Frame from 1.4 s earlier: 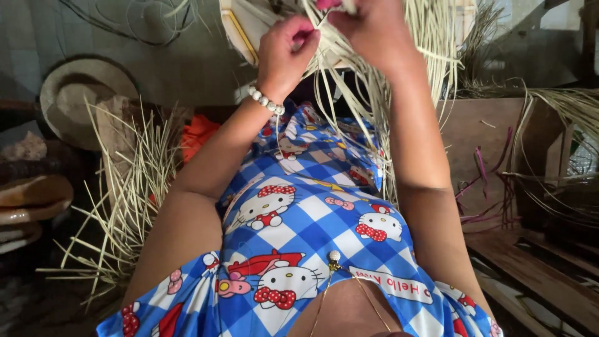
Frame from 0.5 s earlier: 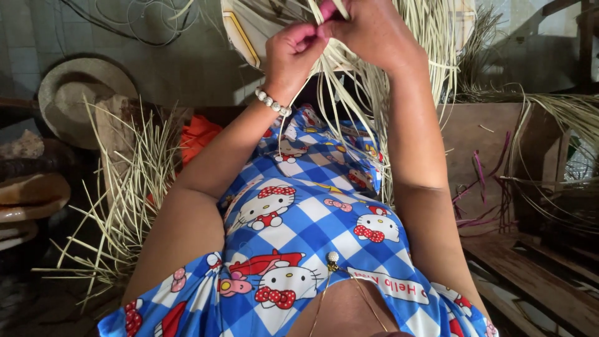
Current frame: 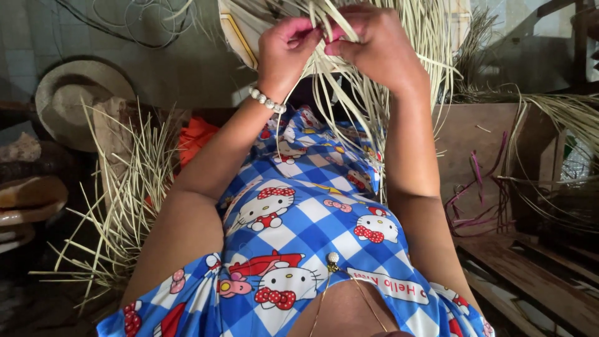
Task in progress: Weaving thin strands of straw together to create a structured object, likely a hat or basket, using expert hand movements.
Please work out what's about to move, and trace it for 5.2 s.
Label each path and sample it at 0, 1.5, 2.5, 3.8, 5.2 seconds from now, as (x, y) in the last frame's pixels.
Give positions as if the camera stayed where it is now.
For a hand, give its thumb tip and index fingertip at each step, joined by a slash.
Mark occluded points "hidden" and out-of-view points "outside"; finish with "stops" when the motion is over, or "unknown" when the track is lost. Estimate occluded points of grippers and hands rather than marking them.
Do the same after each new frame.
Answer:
partly woven straw piece: (328, 51) (337, 47) (336, 55) (336, 46) (348, 47)
left hand: (319, 33)/(320, 30) (324, 26)/(326, 25) (322, 30)/(324, 30) (335, 27)/(331, 20) (332, 28)/(332, 23)
right hand: (326, 49)/(324, 38) (334, 17)/(341, 9) (334, 39)/(343, 52) (339, 47)/(335, 44) (339, 41)/(343, 32)

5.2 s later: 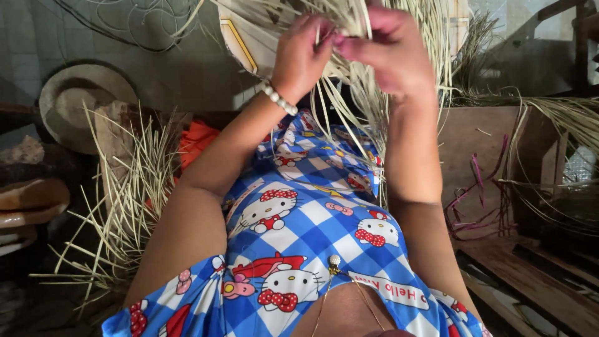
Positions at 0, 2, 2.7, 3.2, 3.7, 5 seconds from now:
partly woven straw piece: (346, 51) (349, 47) (360, 34) (360, 47) (374, 11) (355, 31)
left hand: (330, 33)/(331, 29) (216, 6)/(217, 17) (333, 98)/(334, 97) unknown
right hand: (337, 46)/(341, 37) (351, 90)/(368, 53) (376, 78)/(373, 77) (367, 86)/(364, 75) (376, 48)/(374, 54) (341, 93)/(358, 67)

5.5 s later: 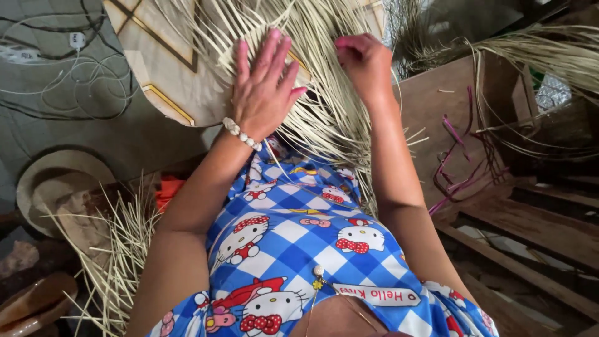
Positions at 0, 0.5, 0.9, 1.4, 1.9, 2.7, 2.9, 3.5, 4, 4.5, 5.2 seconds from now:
partly woven straw piece: (257, 51) (249, 57) (259, 55) (252, 72) stops
single straw strand: hidden hidden (355, 79) (404, 220) (448, 211) (393, 137) (384, 148) (281, 109) (300, 92) (295, 131) (294, 84)
left hand: (312, 87)/(299, 61) (314, 103)/(321, 82) (325, 112)/(324, 68) (335, 106)/(336, 112) (274, 187)/(283, 181) (274, 132)/(273, 127) (273, 135)/(272, 138) (263, 132)/(267, 133) (153, 109)/(158, 122) (286, 125)/(287, 121) (221, 124)/(227, 144)
right hand: (341, 51)/(335, 44) (332, 30)/(329, 31) (361, 89)/(361, 100) (402, 189)/(402, 186) (344, 165)/(333, 159) (286, 132)/(281, 124) (284, 130)/(283, 126) (343, 82)/(335, 82) (346, 80)/(343, 83) (301, 130)/(302, 134) (379, 50)/(372, 48)

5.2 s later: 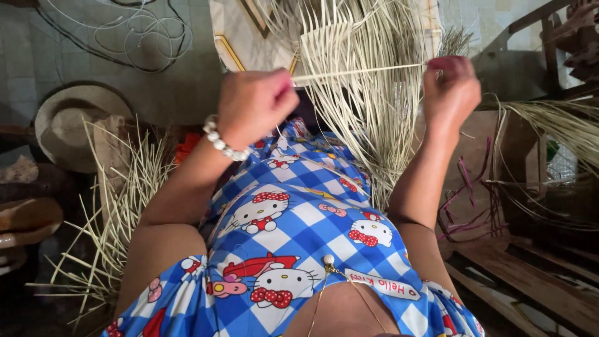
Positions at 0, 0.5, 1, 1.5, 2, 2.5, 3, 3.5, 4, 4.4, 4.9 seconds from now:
single straw strand: (358, 71) (337, 101) (207, 58) (297, 105) (311, 147) (313, 114) (347, 121) (379, 40) (346, 48) (327, 26) hidden
left hand: (289, 83)/(286, 103) (321, 94)/(315, 111) (325, 97)/(335, 89) outside outside (296, 42)/(295, 32) (344, 121)/(339, 127) (296, 67)/(298, 76) (299, 46)/(298, 56) (313, 19)/(306, 32) (327, 25)/(315, 24)
right hand: (436, 67)/(430, 64) (352, 99)/(348, 102) (376, 87)/(370, 89) (365, 208)/(367, 208) (399, 281)/(396, 283) (371, 142)/(367, 147) (350, 118)/(352, 118) (467, 79)/(472, 63) (398, 48)/(387, 55) (342, 20)/(339, 27) (345, 21)/(341, 26)

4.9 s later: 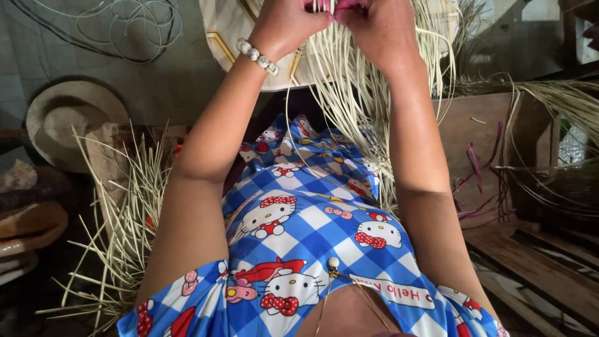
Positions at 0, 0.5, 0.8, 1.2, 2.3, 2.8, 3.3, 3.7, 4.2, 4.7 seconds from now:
partly woven straw piece: (329, 36) (333, 37) (328, 41) (327, 45) (331, 47) (333, 49) (338, 50) (341, 51) (342, 54) (342, 61)
left hand: (326, 15)/(312, 15) (320, 14)/(312, 16) (321, 20)/(306, 24) (318, 24)/(315, 28) (324, 25)/(314, 38) (332, 27)/(317, 38) (331, 21)/(333, 20) (334, 26)/(332, 25) (337, 27)/(341, 18) (331, 25)/(333, 26)
right hand: (345, 13)/(342, 19) (353, 6)/(349, 6) (339, 18)/(336, 13) (346, 42)/(340, 40) (339, 26)/(338, 19) (347, 25)/(345, 22) (341, 21)/(349, 21) (338, 24)/(347, 20) (338, 26)/(347, 21) (351, 35)/(356, 36)

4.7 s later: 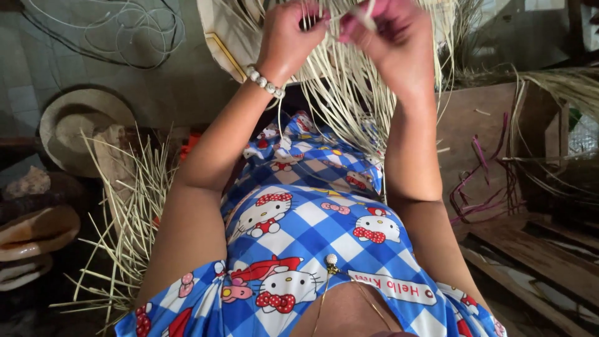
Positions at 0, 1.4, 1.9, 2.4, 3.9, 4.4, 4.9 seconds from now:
left hand: (325, 19)/(327, 20) (330, 21)/(333, 18) (330, 22)/(320, 33) (334, 26)/(314, 43) (344, 27)/(336, 28) (333, 21)/(329, 24) (329, 7)/(317, 14)
right hand: (341, 24)/(346, 25) (347, 33)/(339, 35) (338, 38)/(342, 39) (348, 22)/(353, 21) (333, 26)/(349, 26) (335, 47)/(338, 33) (344, 25)/(341, 25)

